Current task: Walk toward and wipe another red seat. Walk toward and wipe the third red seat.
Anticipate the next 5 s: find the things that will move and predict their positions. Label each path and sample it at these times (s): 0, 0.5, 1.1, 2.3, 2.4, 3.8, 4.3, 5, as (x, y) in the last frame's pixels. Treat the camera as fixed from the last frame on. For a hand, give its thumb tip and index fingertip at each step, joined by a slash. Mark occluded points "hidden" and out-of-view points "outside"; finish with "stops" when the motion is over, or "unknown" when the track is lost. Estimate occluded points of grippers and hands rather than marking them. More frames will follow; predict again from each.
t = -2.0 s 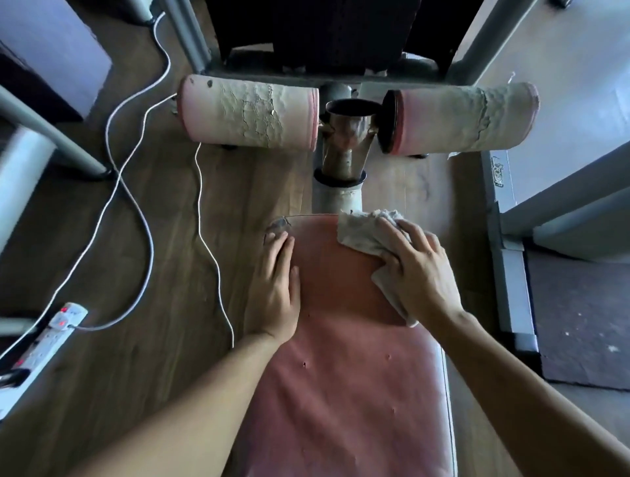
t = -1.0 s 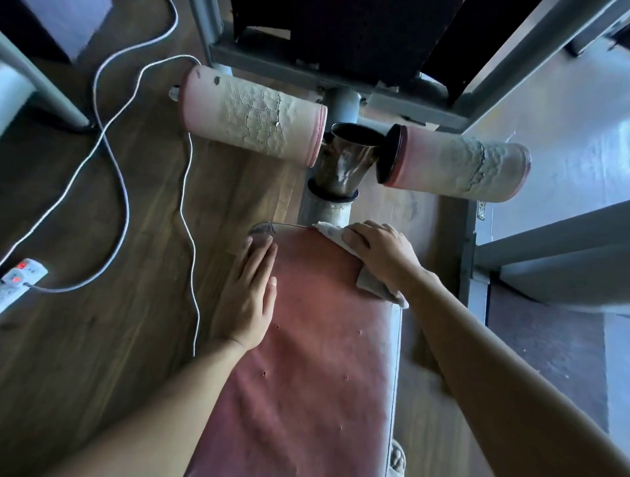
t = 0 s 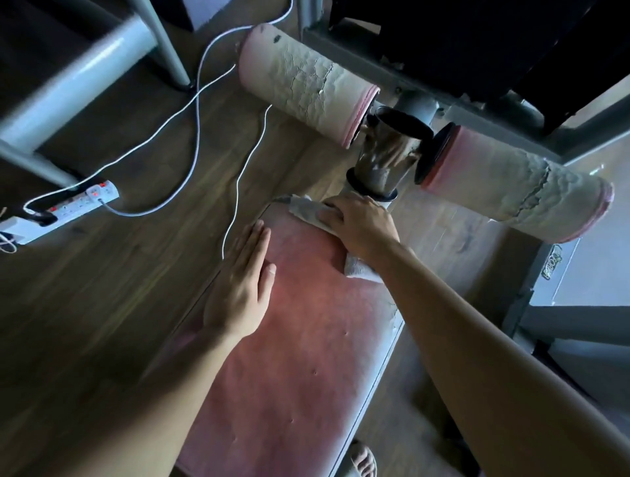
light grey cleaning cloth: (340, 234) (352, 245) (316, 226) (341, 297) (327, 287) hidden hidden hidden
left hand: (269, 262)/(262, 230) (270, 262)/(262, 230) (253, 268)/(244, 235) (205, 251)/(204, 259) (139, 218)/(136, 233) unknown
right hand: (325, 211)/(326, 209) (345, 216)/(344, 214) (296, 199)/(305, 199) (324, 254)/(358, 219) (294, 209)/(356, 167) unknown

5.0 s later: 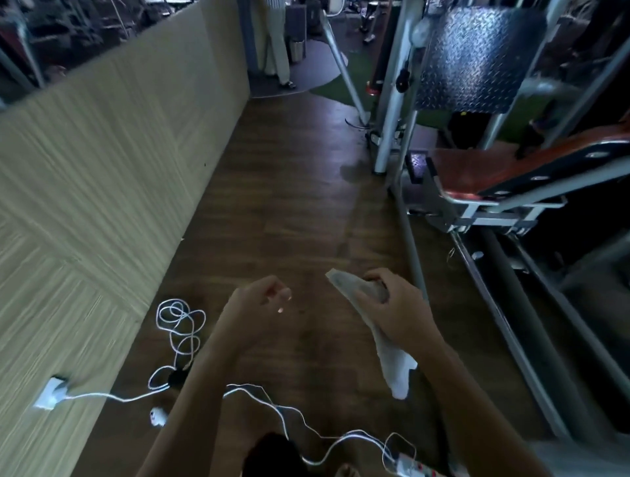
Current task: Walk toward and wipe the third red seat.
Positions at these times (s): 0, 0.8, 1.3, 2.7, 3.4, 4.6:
light grey cleaning cloth: (382, 329) (377, 123) (427, 95) (451, 159) (443, 154) (448, 158)
left hand: (289, 286)/(285, 294) (341, 102)/(335, 107) (402, 75)/(395, 78) (447, 149)/(453, 150) (446, 147)/(454, 147) (442, 146)/(449, 147)
right hand: (354, 282)/(358, 277) (375, 106)/(375, 107) (428, 83)/(429, 85) (454, 158)/(463, 158) (443, 154)/(446, 151) (449, 157)/(454, 154)

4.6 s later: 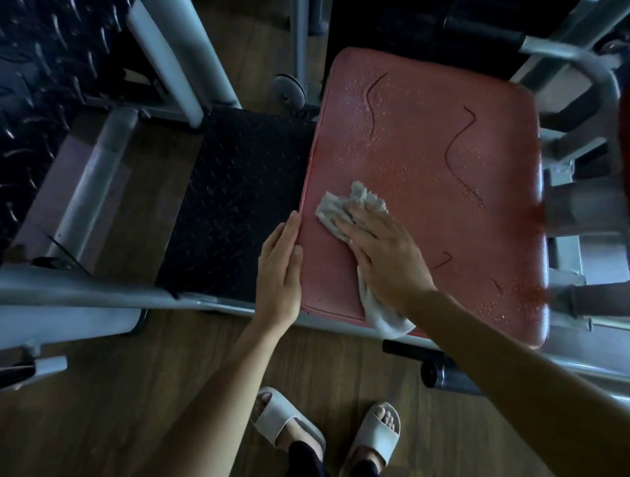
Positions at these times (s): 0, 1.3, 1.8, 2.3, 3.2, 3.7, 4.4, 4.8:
light grey cleaning cloth: (364, 251) (470, 265) (513, 272) (498, 266) (479, 142) (472, 139) (452, 194) (437, 174)
left hand: (296, 245)/(296, 215) (337, 233)/(336, 202) (355, 232)/(334, 202) (359, 231)/(336, 199) (372, 209)/(343, 173) (371, 208)/(342, 172) (370, 209)/(343, 171) (367, 203)/(342, 171)
right hand: (361, 246)/(344, 221) (464, 255)/(450, 233) (513, 252)/(514, 223) (497, 246)/(500, 215) (467, 128)/(457, 110) (465, 118)/(457, 91) (439, 191)/(415, 168) (416, 176)/(399, 146)

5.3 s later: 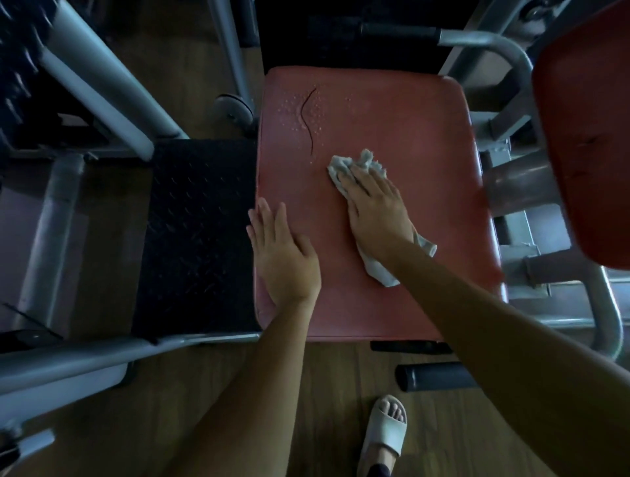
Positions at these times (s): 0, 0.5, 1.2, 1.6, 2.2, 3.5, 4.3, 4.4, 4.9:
light grey cleaning cloth: (370, 212) (325, 220) (367, 271) (369, 271) (363, 278) (319, 356) (317, 331) (318, 335) (292, 353)
left hand: (291, 233)/(277, 204) (282, 258)/(263, 227) (288, 265)/(272, 222) (288, 263)/(277, 223) (285, 268)/(274, 228) (286, 274)/(294, 241) (279, 274)/(294, 247) stops
right hand: (355, 198)/(346, 171) (314, 215)/(297, 199) (353, 252)/(352, 225) (356, 255)/(356, 226) (353, 259)/(354, 229) (335, 352)/(338, 333) (325, 306)/(330, 294) (319, 295)/(326, 278) (303, 349)/(326, 338)

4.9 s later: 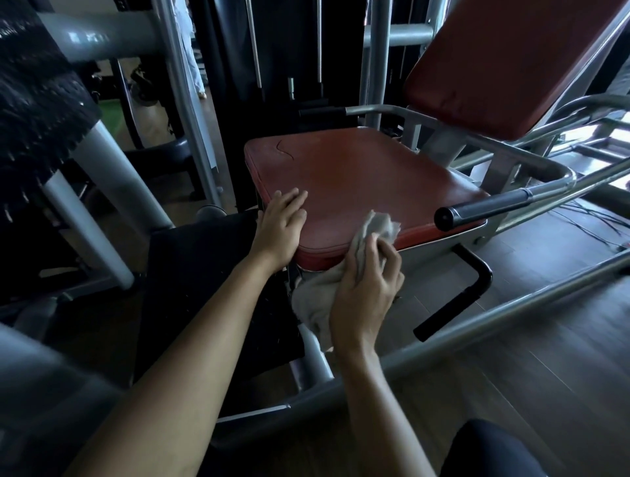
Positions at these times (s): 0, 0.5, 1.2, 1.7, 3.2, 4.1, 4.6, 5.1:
light grey cleaning cloth: (340, 275) (298, 317) (349, 277) (327, 277) (343, 277) (295, 317) (310, 301) (361, 217)
right hand: (349, 257)/(364, 236) (319, 281)/(339, 255) (357, 265)/(376, 244) (331, 268)/(350, 243) (358, 257)/(377, 233) (322, 272)/(343, 243) (324, 274)/(341, 242) (354, 178)/(352, 171)

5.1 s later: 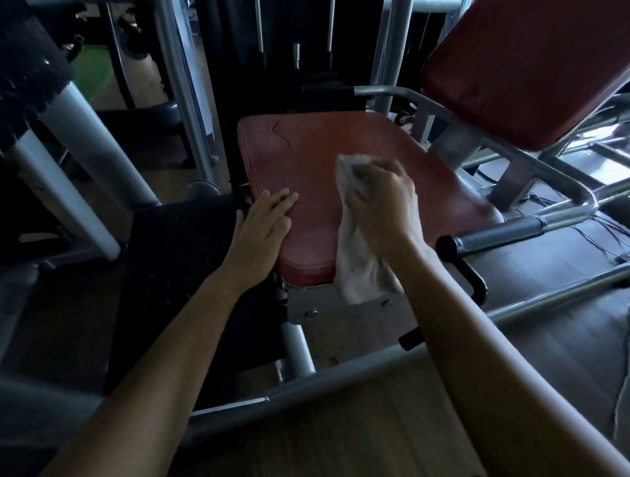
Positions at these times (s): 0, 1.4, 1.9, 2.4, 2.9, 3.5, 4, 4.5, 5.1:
light grey cleaning cloth: (356, 231) (475, 205) (477, 213) (471, 208) (473, 209) (479, 216) (428, 170) (447, 182) (447, 187)
left hand: (283, 215)/(294, 192) (367, 185)/(351, 173) (366, 186)/(354, 173) (375, 178)/(355, 164) (376, 179)/(357, 164) (377, 177)/(358, 163) (372, 158)/(358, 145) stops
right hand: (353, 188)/(351, 177) (473, 169)/(458, 163) (484, 183)/(473, 187) (460, 166)/(451, 171) (469, 172)/(458, 184) (475, 182)/(474, 197) (422, 144)/(415, 141) (433, 149)/(431, 152) (430, 158)/(430, 156)

